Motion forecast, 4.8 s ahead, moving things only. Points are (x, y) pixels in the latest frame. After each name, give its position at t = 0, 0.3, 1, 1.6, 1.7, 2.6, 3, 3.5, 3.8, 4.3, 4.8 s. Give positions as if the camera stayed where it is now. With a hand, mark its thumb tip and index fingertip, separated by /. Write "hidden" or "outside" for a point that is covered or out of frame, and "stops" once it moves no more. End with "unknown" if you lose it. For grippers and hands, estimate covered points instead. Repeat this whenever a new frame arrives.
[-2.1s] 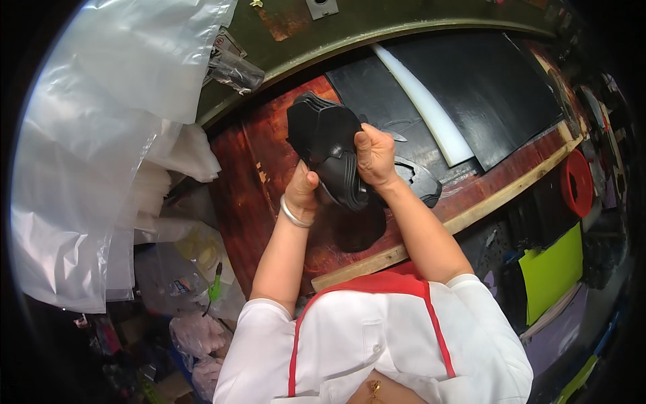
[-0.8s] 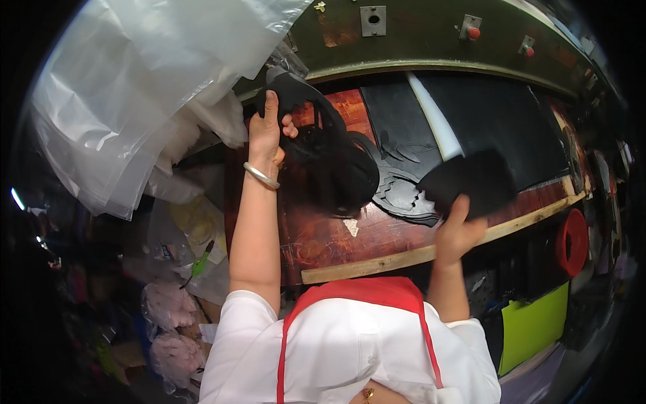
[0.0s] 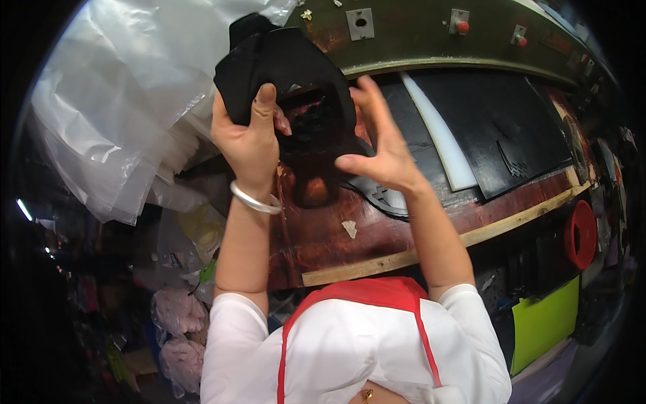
stack of black rubber sole cutouts: (298, 116) (334, 144) (303, 162) (339, 190) (333, 189) (481, 238) (406, 183) (328, 177) (321, 183) (302, 156) (313, 153)
left hand: (268, 87)/(259, 79) (335, 156)/(310, 125) (310, 169)/(278, 156) (308, 206)/(310, 188) (338, 209)/(314, 172) (465, 135)/(458, 124) (383, 198)/(360, 151) (323, 187)/(308, 163) (312, 178)/(297, 171) (301, 161)/(287, 153) (313, 160)/(305, 147)
right hand: (337, 165)/(361, 84) (358, 135)/(371, 120) (354, 179)/(360, 161) (345, 161)/(339, 159) (342, 162)/(340, 159) (514, 233)/(513, 215) (396, 213)/(415, 167) (329, 186)/(343, 161) (326, 172)/(343, 160) (317, 167)/(339, 153) (329, 166)/(344, 146)

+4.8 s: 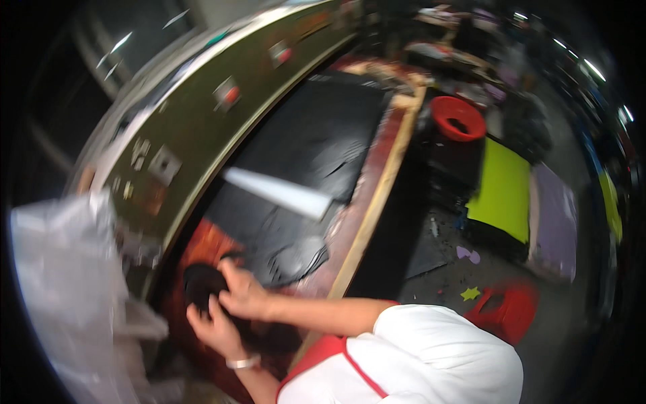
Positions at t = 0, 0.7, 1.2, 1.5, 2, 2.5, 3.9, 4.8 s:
stack of black rubber sole cutouts: (207, 293) (297, 272) (366, 239) (365, 250) (307, 252) (386, 236) (468, 272) (486, 227)
black oval ring scraps: hidden (280, 252) (253, 282) (254, 238) (260, 266) (297, 226) (207, 269) (470, 119)
left hand: (211, 297)/(199, 293) (250, 297)/(233, 283) (230, 309)/(225, 303) (236, 257)/(235, 262) (241, 285)/(243, 279) (271, 240)/(272, 234) (208, 267)/(206, 265) (477, 112)/(473, 121)
right hand: (224, 292)/(220, 270) (247, 292)/(250, 263) (317, 226)/(316, 220) (317, 236)/(325, 224) (282, 230)/(276, 225) (351, 207)/(361, 203) (483, 225)/(486, 223) (505, 212)/(503, 211)

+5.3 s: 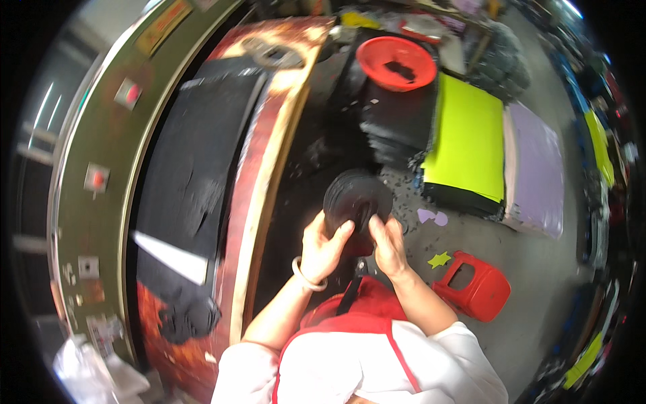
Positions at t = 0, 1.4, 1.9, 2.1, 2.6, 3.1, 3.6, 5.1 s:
stack of black rubber sole cutouts: (357, 212) (209, 374) (185, 373) (191, 388) (197, 384) stops
stack of black rubber sole cutouts: (189, 315) (189, 315) (189, 315) (189, 315) (191, 322) (179, 336) (133, 306) (172, 345)
left hand: (351, 224)/(348, 209) (208, 377)/(217, 381) (168, 381)/(170, 373) (174, 402)/(172, 393) (198, 389)/(197, 397) (188, 345)/(172, 339) (123, 304)/(119, 299) (142, 356)/(152, 351)
right hand: (369, 218)/(362, 209) (265, 326)/(267, 345) (352, 97)/(342, 96) (292, 173)/(289, 174) (208, 300)/(202, 286) (195, 310)/(190, 309) (108, 304)/(92, 287) (154, 297)/(160, 297)

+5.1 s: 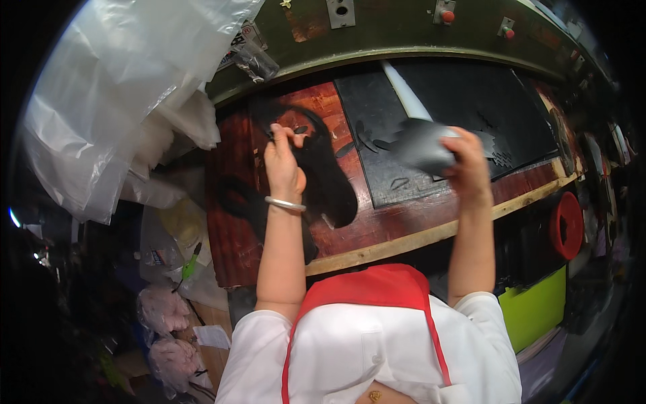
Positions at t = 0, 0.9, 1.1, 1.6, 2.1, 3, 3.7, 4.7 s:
stack of black rubber sole cutouts: (318, 162) (374, 158) (350, 163) (351, 145) (356, 132) (333, 166) (336, 153) (328, 156)
bunch of black zigzag-edged offcuts: (424, 146) (481, 145) stops
left hand: (271, 122)/(292, 135) (363, 231)/(379, 208) (338, 156)/(303, 138) (353, 134)/(303, 115) (360, 126)/(321, 110) (323, 149)/(338, 156) (342, 143)/(344, 144) (329, 137)/(330, 135)
right hand: (443, 138)/(446, 146) (392, 145)/(389, 132) (366, 156)/(368, 140) (387, 124)/(379, 117) (372, 115)/(366, 114) (335, 160)/(351, 163) (353, 154)/(356, 151) (340, 134)/(332, 120)

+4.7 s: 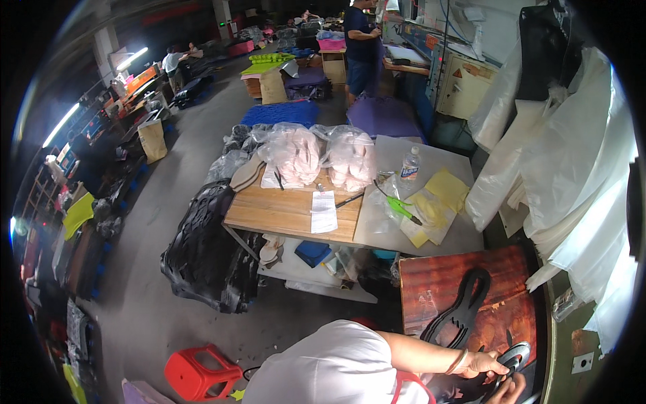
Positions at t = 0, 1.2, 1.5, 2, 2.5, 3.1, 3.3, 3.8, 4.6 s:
stack of black rubber sole cutouts: (495, 372) (483, 375) (486, 369) (496, 341) (489, 329) (486, 320) (486, 318) (495, 355) (481, 362)
bunch of black teardrop ring scraps: hidden (500, 379) (495, 388) (489, 392) (495, 388) (488, 348) (483, 339) (500, 373) outside
left hand: (508, 373)/(508, 371) (502, 357)/(497, 361) (502, 344)/(500, 349) (492, 311)/(498, 310) (486, 293)/(489, 296) (484, 301)/(486, 302) (482, 302)/(486, 302) (506, 350)/(502, 354) (500, 356)/(496, 357)
right hand: (508, 380)/(517, 373) (486, 384)/(483, 390) (484, 391)/(477, 396) (467, 399)/(462, 403) (488, 389)/(493, 394) (483, 345)/(490, 353) (475, 343)/(485, 347) (497, 362)/(495, 360) outside

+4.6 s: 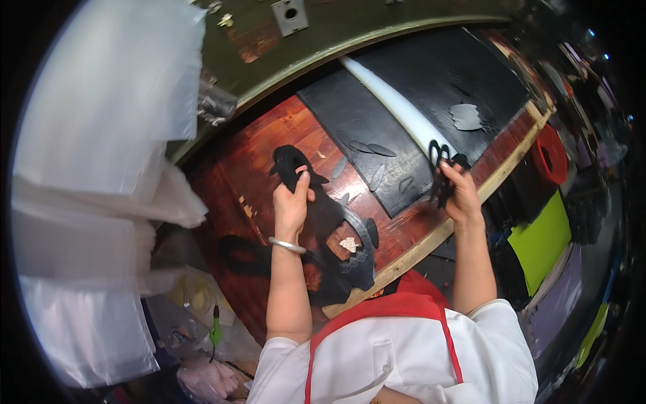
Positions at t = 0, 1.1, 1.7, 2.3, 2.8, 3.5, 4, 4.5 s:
stack of black rubber sole cutouts: (323, 217) (372, 217) (300, 389) (274, 280) (281, 274) (277, 266) stops
bunch of black teardrop ring scraps: (444, 170) (570, 155) hidden hidden hidden hidden hidden hidden
small black oval offcuts: hidden hidden (321, 208) (321, 208) (321, 208) (340, 212) (353, 224) (336, 164)
small black oval offcuts: hidden hidden (367, 233) (367, 233) (365, 232) (377, 219) (365, 151) (346, 150)
left hand: (306, 173)/(309, 170) (316, 175)/(324, 172) outside (227, 248)/(223, 247) (275, 246)/(269, 246) (340, 222)/(329, 209) (353, 236)/(343, 219) (338, 174)/(326, 167)
right hand: (441, 165)/(440, 164) (568, 154)/(562, 149) (469, 159)/(463, 157) (338, 260)/(337, 243) (363, 253)/(359, 231) (379, 216)/(386, 207) (372, 160)/(376, 151) (355, 157)/(354, 144)

